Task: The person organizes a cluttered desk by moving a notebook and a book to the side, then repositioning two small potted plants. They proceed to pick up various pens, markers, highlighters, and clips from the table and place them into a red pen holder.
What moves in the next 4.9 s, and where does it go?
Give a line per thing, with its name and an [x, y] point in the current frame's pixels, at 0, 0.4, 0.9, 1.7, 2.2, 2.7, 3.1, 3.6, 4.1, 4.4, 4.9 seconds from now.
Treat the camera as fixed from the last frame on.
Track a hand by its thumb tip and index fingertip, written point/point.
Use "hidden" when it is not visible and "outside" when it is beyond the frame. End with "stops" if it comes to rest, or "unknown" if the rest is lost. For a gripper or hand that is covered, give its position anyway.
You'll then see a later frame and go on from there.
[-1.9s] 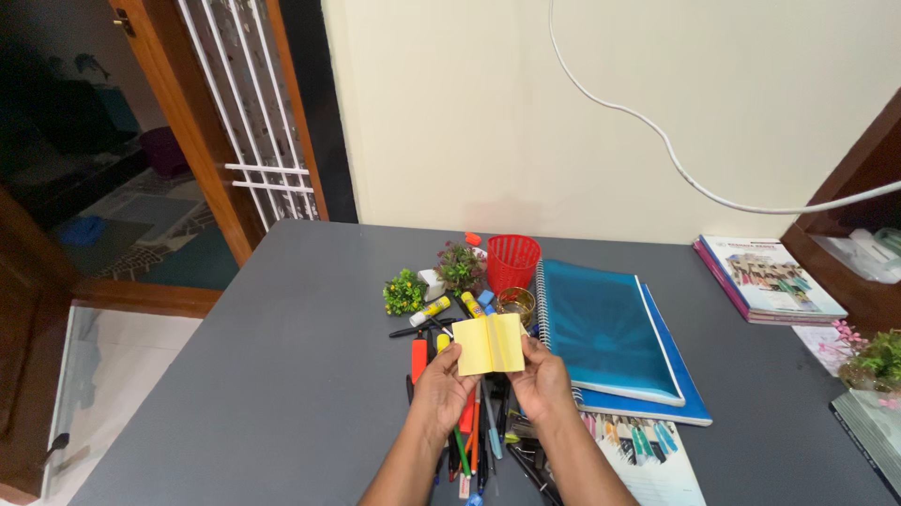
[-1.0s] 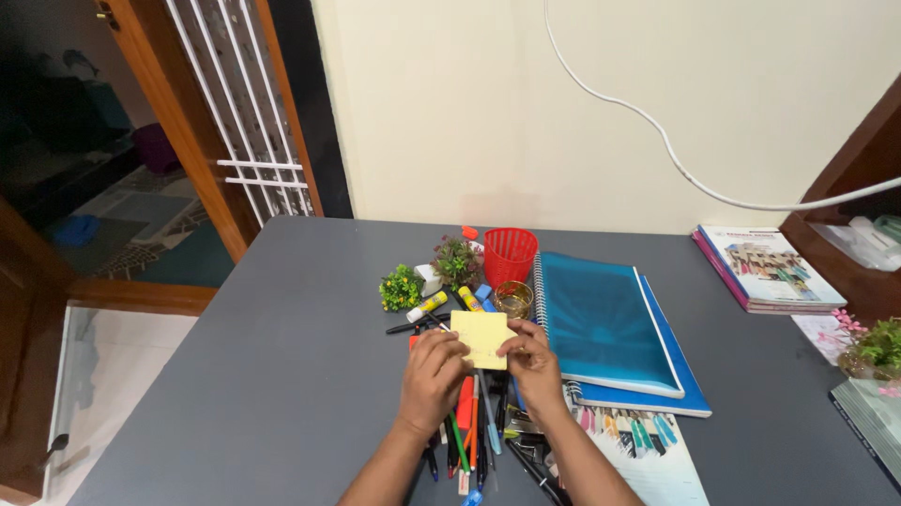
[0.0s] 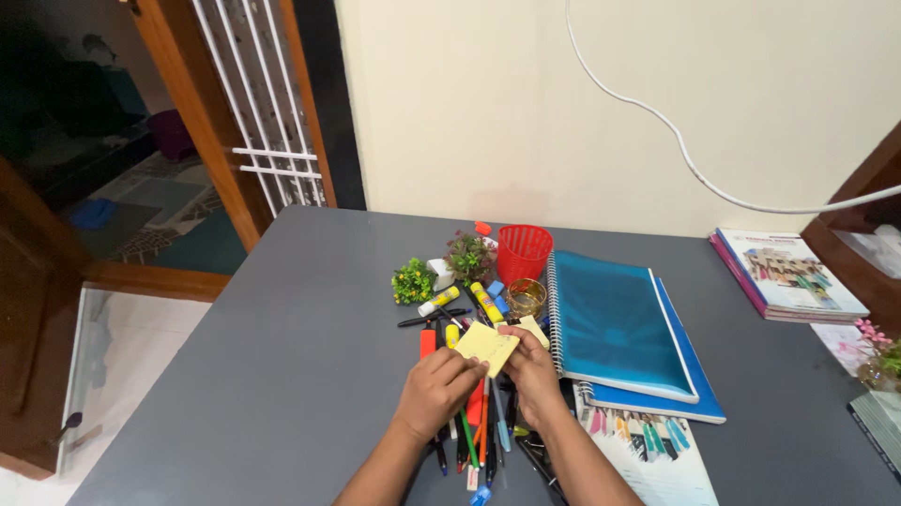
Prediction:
yellow sticky note pad: [486, 347] [370, 338] [376, 356] [376, 356] [376, 356] [376, 356] [376, 356] [376, 356] [413, 335] [413, 342] [427, 341]
teal spiral notebook: [617, 326] [617, 326] [617, 326] [617, 326] [646, 329] [635, 313] [443, 325] [277, 413] [262, 398] [261, 404] [218, 393]
blue spiral notebook: [694, 382] [694, 382] [694, 382] [694, 382] [694, 382] [694, 382] [694, 382] [694, 382] [694, 382] [694, 382] [644, 342]
yellow glue stick: [452, 336] [452, 336] [452, 336] [438, 339] [465, 349] stops
left hand: [475, 378]/[486, 366] [390, 363]/[387, 358] [444, 356]/[437, 345] [472, 395]/[467, 358] [572, 336]/[579, 345] [577, 348]/[575, 314] [374, 351]/[372, 316] [189, 430]/[180, 411] [282, 413]/[273, 377] [336, 391]/[332, 357] [572, 369]/[561, 346]
right hand: [505, 348]/[501, 330] [478, 383]/[474, 355] [459, 397]/[453, 363] [564, 368]/[579, 336] [634, 354]/[638, 355] [669, 368]/[690, 357] [495, 366]/[506, 337] [334, 438]/[326, 411] [369, 392]/[371, 353] [404, 368]/[402, 330] [640, 359]/[659, 344]

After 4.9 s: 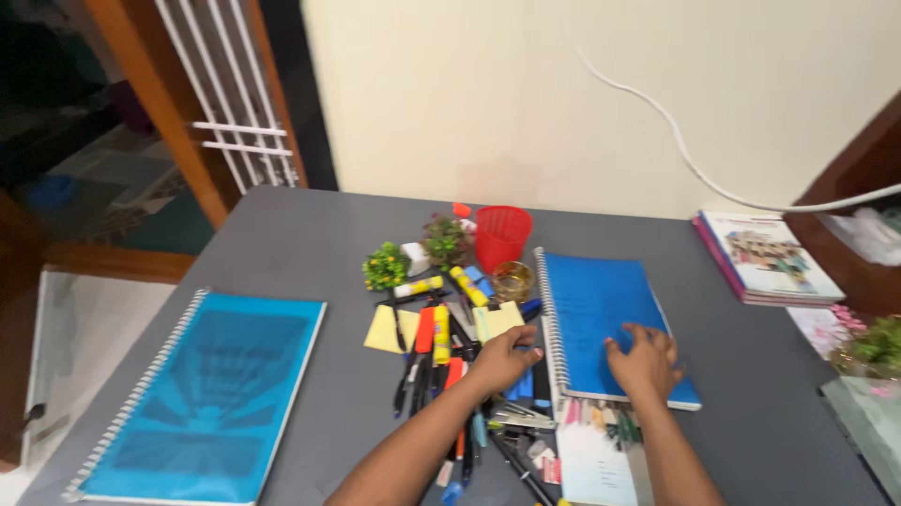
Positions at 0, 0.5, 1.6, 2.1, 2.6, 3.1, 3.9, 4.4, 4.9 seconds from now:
blue spiral notebook: [610, 326] [618, 324] [309, 355] [261, 386] [247, 382] [269, 379] [251, 379] stops
white book with picture cover: [602, 443] [602, 443] [602, 443] [602, 443] [602, 443] [602, 443] [602, 443] [593, 404] [608, 399]
left hand: [540, 353]/[531, 329] [581, 343]/[558, 328] [234, 395]/[223, 358] [181, 414]/[160, 384] [314, 376]/[302, 347] [288, 311]/[289, 303] [635, 459]/[637, 413] outside outside/[601, 501]
right hand: [609, 341]/[628, 326] [654, 365]/[676, 364] [364, 358]/[372, 335] [324, 388]/[342, 363] [313, 429]/[323, 382] outside [496, 312]/[485, 290] [578, 341]/[570, 322] [553, 361]/[569, 336]

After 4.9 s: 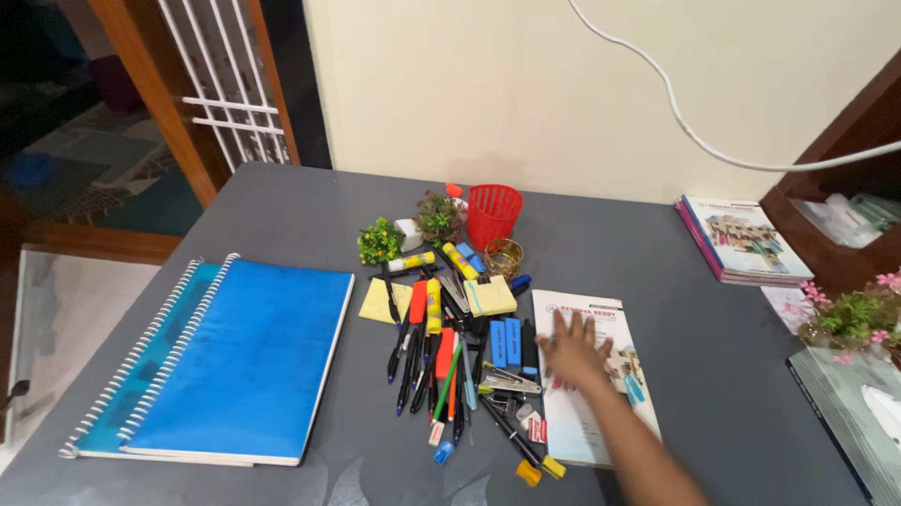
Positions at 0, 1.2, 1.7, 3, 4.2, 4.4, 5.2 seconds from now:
white book with picture cover: [594, 377] [722, 380] stops
red mesh pen holder: [493, 215] [493, 215] [493, 215] [549, 211] [568, 221] stops
purple and green potted plant: [439, 216] [439, 216] [439, 216] [454, 260] [461, 314] [461, 314] [459, 300]
yellow notepad with binder clip: [489, 295] [489, 295] [491, 284] [555, 281] stops
left hand: [586, 490]/[590, 461] [464, 342]/[448, 306] [461, 345]/[452, 310] [451, 292]/[448, 268] [481, 249]/[474, 226] [494, 279]/[499, 267] [426, 246]/[434, 239]
right hand: [543, 339]/[558, 316] [491, 415]/[494, 360] [499, 301]/[505, 273] [542, 244]/[540, 218] [470, 263]/[475, 258] [480, 282]/[482, 278] [491, 317]/[481, 276]

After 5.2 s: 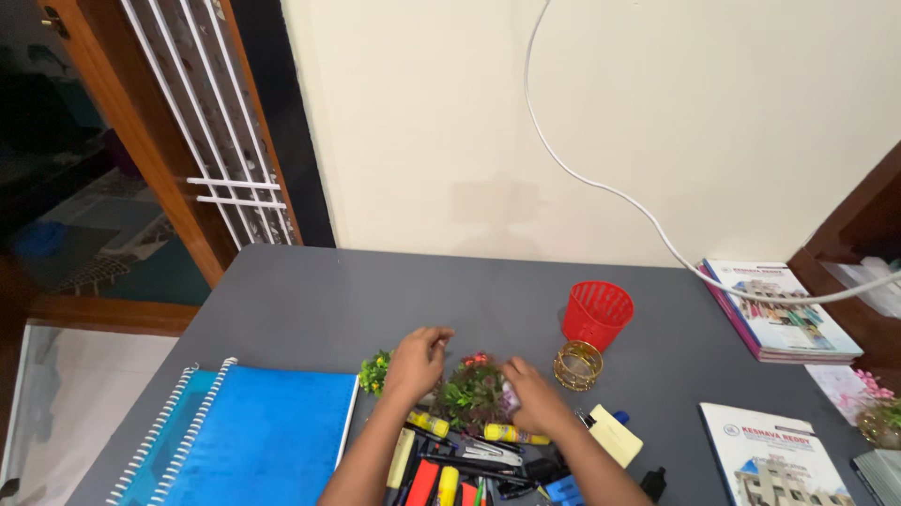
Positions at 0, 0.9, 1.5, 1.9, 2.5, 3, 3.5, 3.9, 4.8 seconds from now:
green potted plant with yellow flowers: [376, 372] [376, 372] [376, 372] [398, 363] [430, 292] [422, 267] stops
purple and green potted plant: [479, 395] [519, 276] [516, 261] [516, 261] [516, 261] [516, 261] [522, 262] [520, 273] [543, 265]
left hand: [441, 341]/[449, 331] [534, 416]/[529, 404] [383, 330]/[368, 324] [373, 337]/[372, 343] [433, 331]/[404, 288] [423, 300]/[402, 272] [432, 296]/[406, 265] [431, 287]/[406, 268] [427, 294]/[394, 264]
right hand: [516, 413]/[502, 364] [514, 304]/[534, 289] [449, 347]/[455, 323] [418, 391]/[416, 345] [432, 321]/[450, 291] [509, 294]/[562, 297] [529, 302]/[554, 264] [541, 294]/[546, 281] [548, 300]/[562, 286]

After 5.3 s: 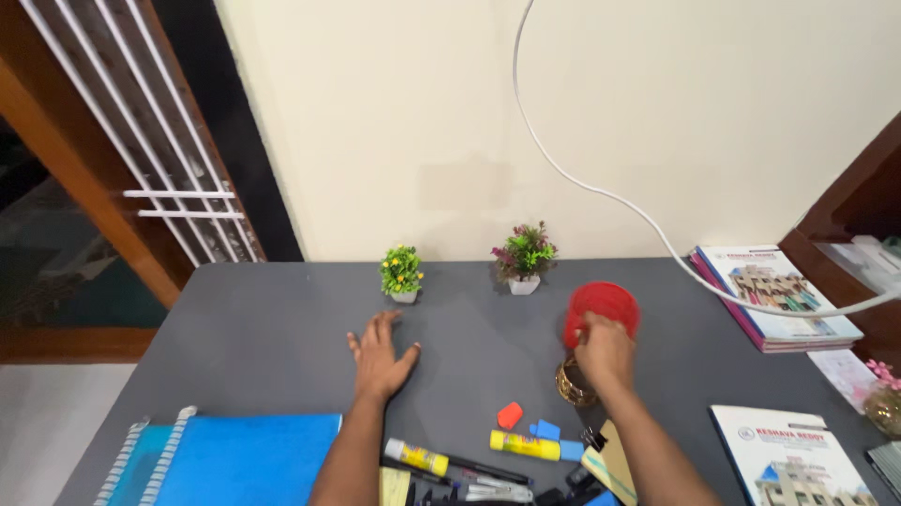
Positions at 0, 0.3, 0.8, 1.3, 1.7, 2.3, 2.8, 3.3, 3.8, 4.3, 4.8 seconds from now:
red mesh pen holder: [601, 312] [497, 345] [494, 423] [499, 416] stops
orange pen with white cap: hidden hidden outside outside outside outside [492, 457] [464, 393] [484, 434] stops
green pen: hidden outside outside outside outside outside outside outside outside outside [585, 466]
yellow glue stick with white cap: [417, 457] [417, 457] [453, 474] [436, 470] stops
left hand: [417, 349]/[397, 315] [438, 391]/[443, 383] [452, 478]/[456, 458] outside outside outside [458, 469]/[461, 451] [460, 381]/[446, 367] outside outside [454, 498]/[452, 485]
right hand: [578, 333]/[580, 315] [497, 370]/[493, 359] [499, 455]/[490, 439] outside outside outside [562, 496]/[564, 466] outside/[547, 488] outside outside [568, 446]/[558, 437]

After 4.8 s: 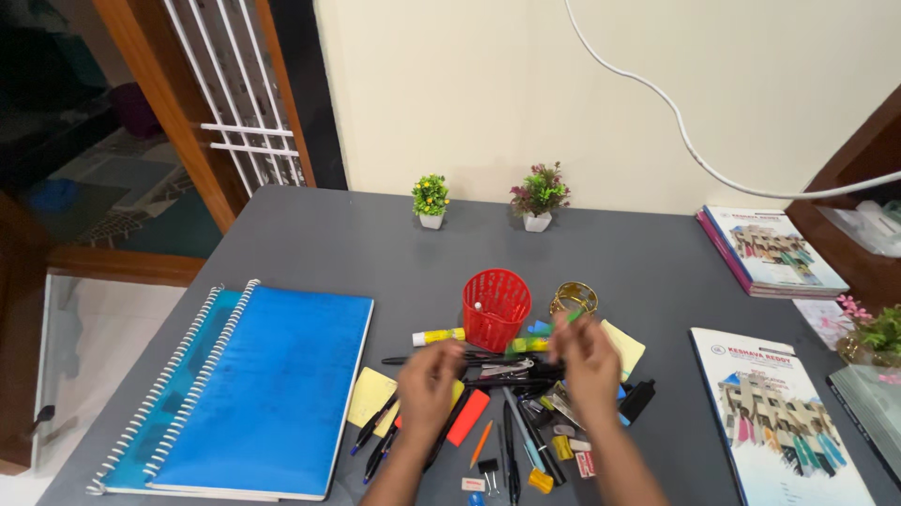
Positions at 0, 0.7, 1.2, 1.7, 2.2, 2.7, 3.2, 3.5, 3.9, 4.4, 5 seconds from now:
green pen: [566, 322] [510, 311] stops
grey-blue pen: [524, 429] [524, 429] [524, 429] [524, 429] [524, 429] [514, 402] [519, 394] [530, 395] [558, 385] [566, 382] [539, 390]
yellow glue stick: [448, 411] [448, 411] [446, 385] [431, 382] stops
orange highlighter: [469, 417] [469, 417] [494, 428] [502, 416] [485, 396] [479, 396] [481, 394] [470, 401] [470, 401] hidden hidden
left hand: [459, 355]/[458, 350] [410, 339]/[418, 365] [453, 403]/[454, 381] [493, 405]/[492, 374] [481, 417]/[490, 375] [463, 396]/[481, 379] [471, 395]/[488, 385] [509, 398]/[516, 382] [528, 402]/[532, 388] [452, 365]/[492, 352] [496, 388]/[513, 373]
right hand: [556, 326]/[549, 324] [514, 335]/[510, 325] [509, 421]/[498, 411] [540, 404]/[531, 396] [545, 408]/[535, 402] [515, 420]/[525, 410] [529, 417]/[538, 408] [535, 398]/[529, 392] [572, 381]/[555, 386] [598, 379]/[574, 380] [534, 400]/[520, 397]

